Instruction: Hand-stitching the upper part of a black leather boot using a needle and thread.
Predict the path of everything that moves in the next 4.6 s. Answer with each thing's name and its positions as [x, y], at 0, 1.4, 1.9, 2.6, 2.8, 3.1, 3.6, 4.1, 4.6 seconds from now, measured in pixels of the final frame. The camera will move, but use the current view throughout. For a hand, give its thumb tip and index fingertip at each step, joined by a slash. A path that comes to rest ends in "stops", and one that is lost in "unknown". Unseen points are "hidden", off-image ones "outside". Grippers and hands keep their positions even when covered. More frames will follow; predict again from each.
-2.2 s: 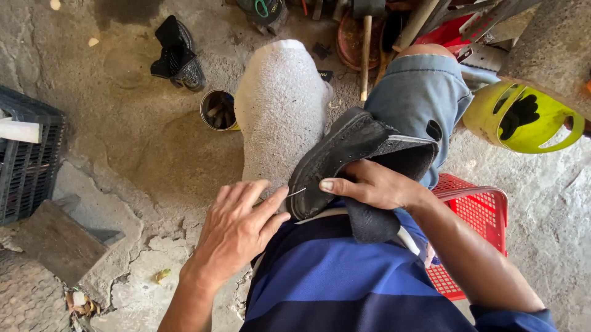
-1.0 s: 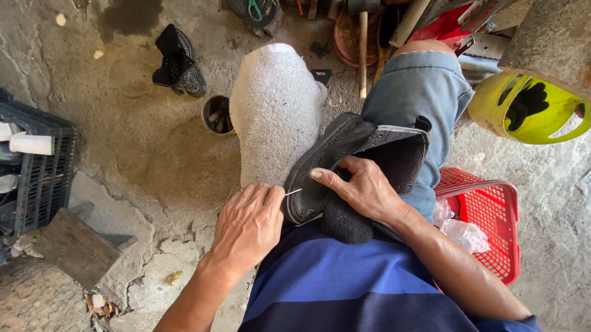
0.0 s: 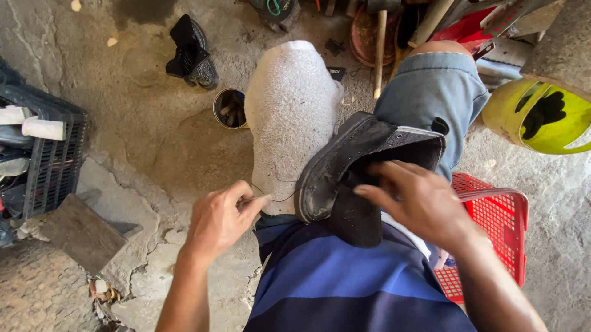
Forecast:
wooden-handled stitching awl: [242, 203] [233, 210] [255, 209] [276, 209] [266, 210] [259, 221] [268, 211] [108, 224] [275, 208]
dark sewing thread: [277, 199] [270, 193] [293, 184] [288, 195] [294, 190] [282, 195] [290, 185] [256, 186] [261, 179]
left hand: [266, 201]/[248, 206] [255, 199]/[225, 222] [284, 203]/[287, 200] [279, 195]/[278, 160] [289, 194]/[255, 145] [279, 213]/[280, 187] [287, 203]/[294, 185] [128, 191]/[113, 177] [292, 196]/[294, 173]
right hand: [360, 194]/[369, 173] [402, 179]/[418, 187] [425, 170]/[431, 162] [371, 180]/[386, 186] [371, 180]/[386, 186] [380, 177]/[395, 187] [410, 178]/[426, 187] [411, 181]/[413, 174] [382, 171]/[390, 177]

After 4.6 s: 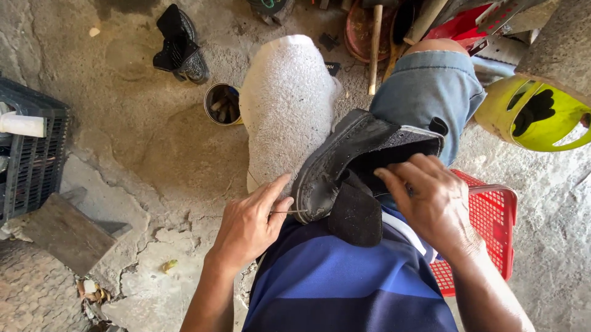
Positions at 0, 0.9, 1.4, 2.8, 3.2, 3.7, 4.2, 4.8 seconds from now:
black leather boot: [358, 160] [359, 153] [356, 155] [373, 150] [370, 150] [372, 150] [368, 150] [364, 148]
wooden-handled stitching awl: [273, 212] [288, 232] [277, 228] [283, 164] [277, 172] [283, 168] [281, 164] [281, 152]
dark sewing thread: [259, 183] [258, 189] [256, 185] hidden hidden [278, 151] [278, 151] hidden
left hand: [291, 199]/[293, 175] [298, 208]/[301, 199] [306, 223]/[284, 209] [292, 150]/[287, 134] [284, 164]/[278, 136] [283, 182]/[299, 160] [280, 176]/[299, 152] [284, 164]/[305, 141]
right hand: [382, 174]/[390, 180] [361, 160]/[370, 165] [350, 173]/[350, 182] [326, 150]/[325, 143] [337, 153]/[324, 141] [332, 152]/[320, 141] [325, 155]/[315, 143] [345, 155]/[334, 142]

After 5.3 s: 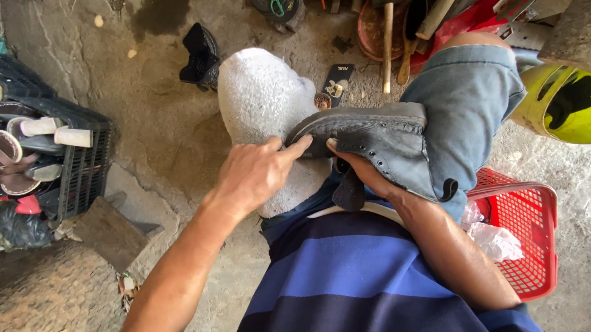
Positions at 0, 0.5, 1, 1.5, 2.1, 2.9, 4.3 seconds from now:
black leather boot: [374, 144] [369, 144] [365, 150] [362, 148] [355, 147] [365, 143] [367, 142]
wooden-handled stitching awl: [282, 148] [278, 149] [272, 152] [258, 159] [258, 159] [276, 150] [281, 149]
dark sewing thread: hidden hidden [272, 178] [258, 189] [229, 196] hidden hidden
left hand: [284, 157]/[308, 140] [282, 156]/[302, 145] [276, 161]/[292, 148] [362, 200]/[334, 192] [307, 194]/[298, 201] [275, 154]/[279, 158] [292, 150]/[282, 151]
right hand: [332, 150]/[326, 133] [329, 154]/[323, 142] [414, 232]/[400, 227] [382, 198]/[380, 184] [364, 208]/[357, 207] [350, 147]/[338, 153] [359, 155]/[352, 133]

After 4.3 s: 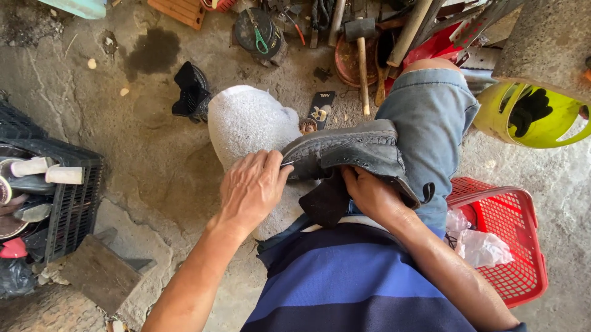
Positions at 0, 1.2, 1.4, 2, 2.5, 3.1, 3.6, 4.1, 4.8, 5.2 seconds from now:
wooden-handled stitching awl: [277, 167] [271, 175] [278, 182] [273, 192] [275, 207] [274, 191] [242, 225] [271, 198] [236, 230] [250, 223]
left hand: [287, 166]/[278, 168] [263, 184]/[262, 188] [273, 198]/[277, 180] [276, 203]/[272, 189] [279, 215]/[277, 203] [271, 201]/[274, 189] [244, 232]/[246, 218] [288, 188]/[281, 176] [257, 226]/[247, 244] [269, 218]/[267, 208]
right hand: [349, 169]/[341, 149] [304, 165]/[330, 157] [292, 169]/[324, 149] [293, 167]/[324, 157] [293, 174]/[324, 157] [292, 172]/[327, 164] [305, 172]/[334, 163] [306, 166]/[335, 163] [304, 171]/[328, 152] [346, 196]/[355, 169]

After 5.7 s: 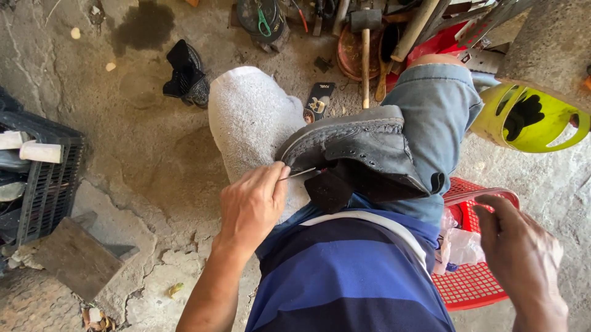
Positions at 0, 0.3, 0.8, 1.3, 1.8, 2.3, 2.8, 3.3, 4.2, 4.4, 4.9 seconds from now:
wooden-handled stitching awl: [286, 177] [279, 172] [286, 166] [269, 183] [135, 235] [288, 178] [294, 177] [252, 190] [270, 180] [272, 179] [275, 172]
dark sewing thread: hidden hidden hidden [290, 166] [250, 179] [235, 181] [239, 179] [263, 165] [255, 172] [255, 172] hidden
left hand: [285, 173]/[283, 166] [278, 159]/[272, 161] [282, 160]/[286, 139] [283, 182]/[283, 189] [160, 215]/[157, 215] [290, 168]/[289, 156] [290, 165]/[296, 165] [257, 186]/[260, 168] [269, 194]/[281, 168] [270, 193]/[284, 169] [274, 181]/[290, 164]
right hand: [480, 214]/[480, 203] [392, 225]/[394, 213] [360, 185]/[363, 185] [370, 199]/[370, 197] [470, 222]/[482, 206] [354, 186]/[358, 187] [365, 192]/[368, 197] [303, 151]/[325, 156] [292, 146]/[305, 146] [292, 144]/[305, 146] [304, 145]/[311, 142]

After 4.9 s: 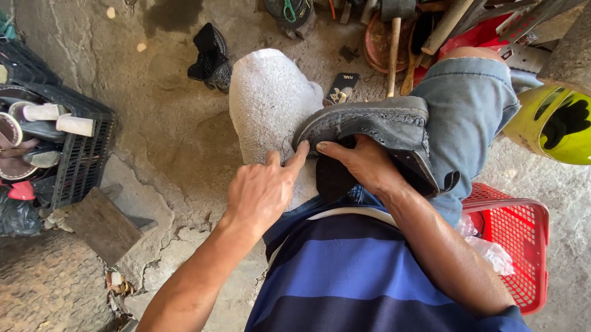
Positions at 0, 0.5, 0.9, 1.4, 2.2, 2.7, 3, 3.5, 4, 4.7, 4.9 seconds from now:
wooden-handled stitching awl: [284, 163] [287, 159] [291, 155] [284, 152] [277, 154] [289, 151] [283, 152] [286, 149] [286, 147] [285, 151] [283, 153]
left hand: [282, 172]/[300, 156] [284, 164]/[303, 149] [288, 159]/[308, 144] [284, 156]/[298, 149] [290, 157]/[281, 156] [289, 152]/[287, 156] [290, 150]/[287, 155] [293, 147]/[290, 153] [292, 143]/[289, 151] [288, 151]/[287, 157] [279, 155]/[282, 158]
right hand: [316, 138]/[324, 135] [319, 138]/[329, 133] [310, 135]/[326, 131] [319, 141]/[342, 148] [438, 234]/[435, 224] [380, 175]/[372, 167] [366, 186]/[361, 180] [367, 160]/[362, 158] [362, 148]/[350, 144] [350, 160]/[344, 143] [364, 162]/[353, 146]

